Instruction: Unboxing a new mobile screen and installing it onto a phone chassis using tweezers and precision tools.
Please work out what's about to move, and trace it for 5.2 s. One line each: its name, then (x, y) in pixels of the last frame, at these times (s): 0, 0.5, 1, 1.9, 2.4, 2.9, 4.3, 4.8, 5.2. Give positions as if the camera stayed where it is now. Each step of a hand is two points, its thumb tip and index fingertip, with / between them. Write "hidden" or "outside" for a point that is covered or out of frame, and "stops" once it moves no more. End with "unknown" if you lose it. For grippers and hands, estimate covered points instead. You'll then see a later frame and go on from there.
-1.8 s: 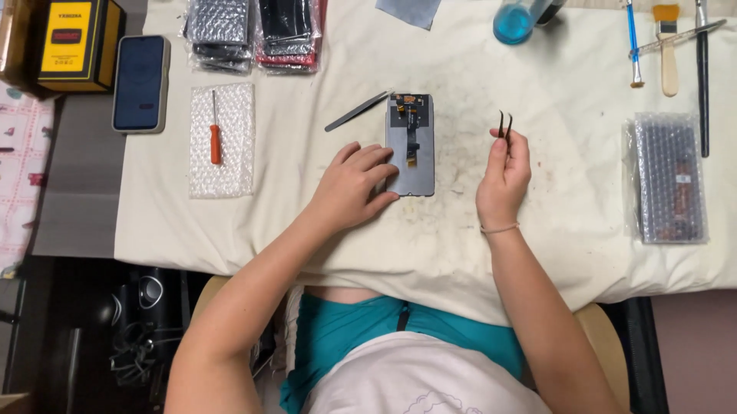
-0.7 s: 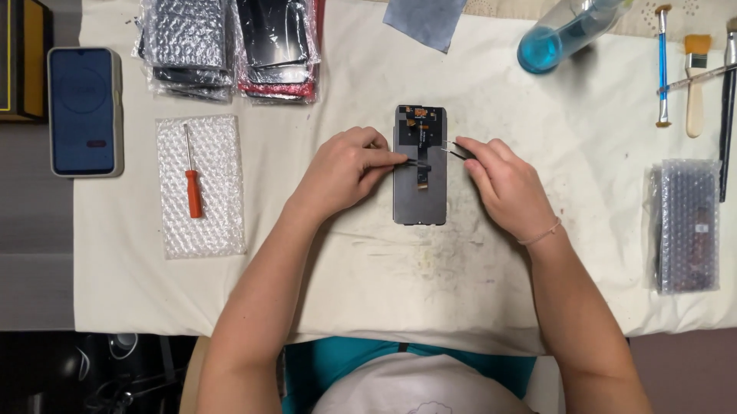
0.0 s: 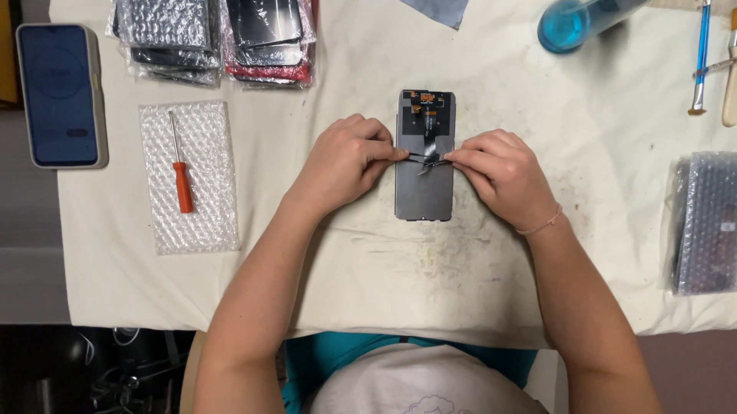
black curved tweezers: (456, 161) (476, 160) (479, 160) (474, 159) (491, 160) (505, 151) (462, 171) stops
gray straight tweezers: (403, 156) (396, 138) (402, 142) (395, 143) (412, 157) (413, 164) (401, 168) (408, 164) (416, 166)
left hand: (391, 159)/(403, 157) (393, 141)/(402, 135) (402, 143)/(408, 136) (405, 147)/(410, 139) (399, 154)/(410, 160) (391, 163)/(401, 170) (392, 169)/(404, 167) (396, 163)/(410, 159) (396, 165)/(414, 162)
right hand: (456, 160)/(449, 160) (465, 151)/(455, 151) (464, 151)/(455, 151) (464, 150)/(456, 149) (493, 151)/(482, 156) (529, 135)/(501, 115) (431, 157)/(440, 153) stops

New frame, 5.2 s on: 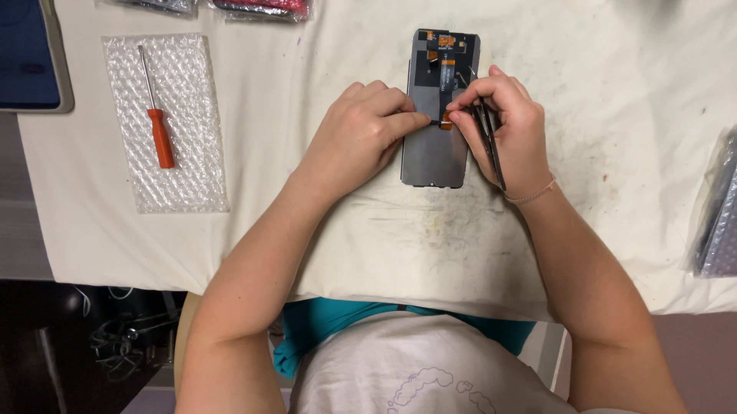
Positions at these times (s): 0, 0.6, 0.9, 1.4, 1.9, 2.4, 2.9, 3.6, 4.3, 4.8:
phone screen with flex cables: (440, 109) (442, 108) (442, 108) (440, 107) (441, 109) (439, 109) (439, 109) (433, 70) stops
black curved tweezers: (486, 132) (532, 118) (550, 128) (517, 124) (515, 130) (509, 129) (507, 129) (511, 88) (504, 92) (507, 92)
gray straight tweezers: (430, 122) (383, 127) (384, 134) (385, 131) (386, 132) (386, 131) (387, 131) (380, 84) stops
left hand: (407, 120)/(427, 118) (420, 160)/(434, 116) (461, 188)/(434, 122) (458, 188)/(436, 122) (455, 186)/(435, 122) (454, 187)/(436, 121) (454, 188)/(435, 122) (451, 150)/(434, 81) stops
right hand: (452, 108)/(464, 106) (504, 88)/(502, 59) (524, 84)/(502, 73) (473, 116)/(486, 97) (475, 120)/(490, 112) (466, 124)/(479, 117) (467, 124)/(478, 118) (472, 74)/(486, 72) (464, 85)/(476, 78) (466, 84)/(478, 78)

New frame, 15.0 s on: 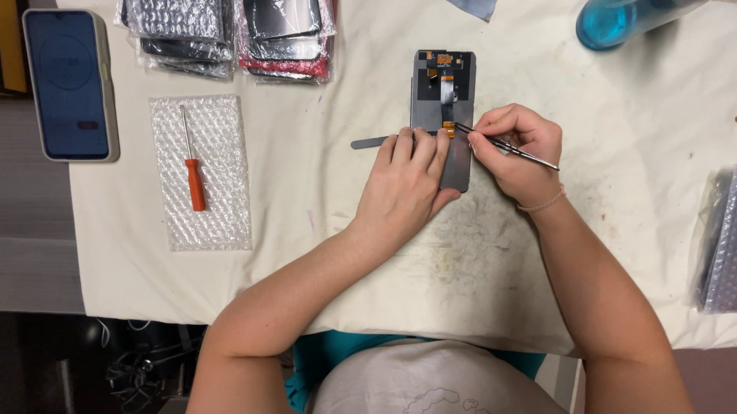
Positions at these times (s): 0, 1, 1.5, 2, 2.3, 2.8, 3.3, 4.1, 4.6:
black curved tweezers: (507, 146) (507, 146) (507, 147) (518, 149) (505, 90) (493, 98) (492, 100) (497, 99) (499, 100)
gray straight tweezers: (396, 139) (397, 138) (397, 139) (398, 142) (396, 144) (412, 134) (416, 72) (411, 86) (411, 88)
left hand: (457, 194)/(441, 131) (458, 194)/(441, 132) (458, 194)/(441, 132) (457, 194)/(441, 132) (456, 194)/(437, 134) (413, 153)/(437, 130) (386, 81)/(412, 67) (413, 88)/(417, 83) (406, 98)/(419, 79)
right hand: (470, 134)/(484, 134) (471, 132)/(486, 133) (472, 132)/(485, 133) (477, 128)/(495, 131) (468, 65)/(486, 81) (457, 84)/(470, 94) stops

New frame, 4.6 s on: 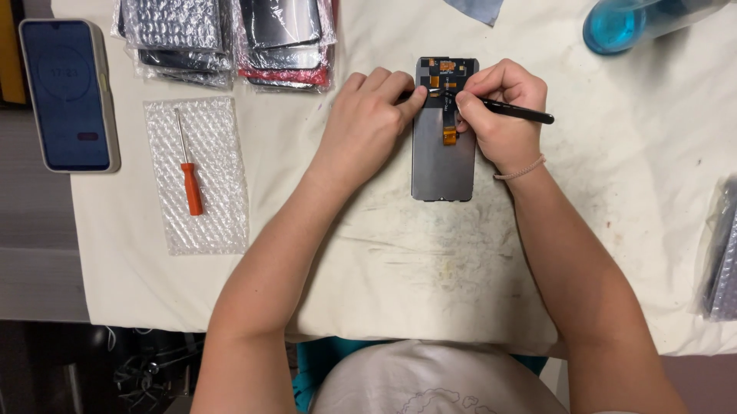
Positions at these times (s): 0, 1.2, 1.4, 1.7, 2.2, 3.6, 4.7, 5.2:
gray straight tweezers: (412, 95) (381, 105) stops
left hand: (407, 105)/(420, 86) (434, 158)/(417, 98) (436, 175)/(415, 97) (439, 185)/(417, 98) stops

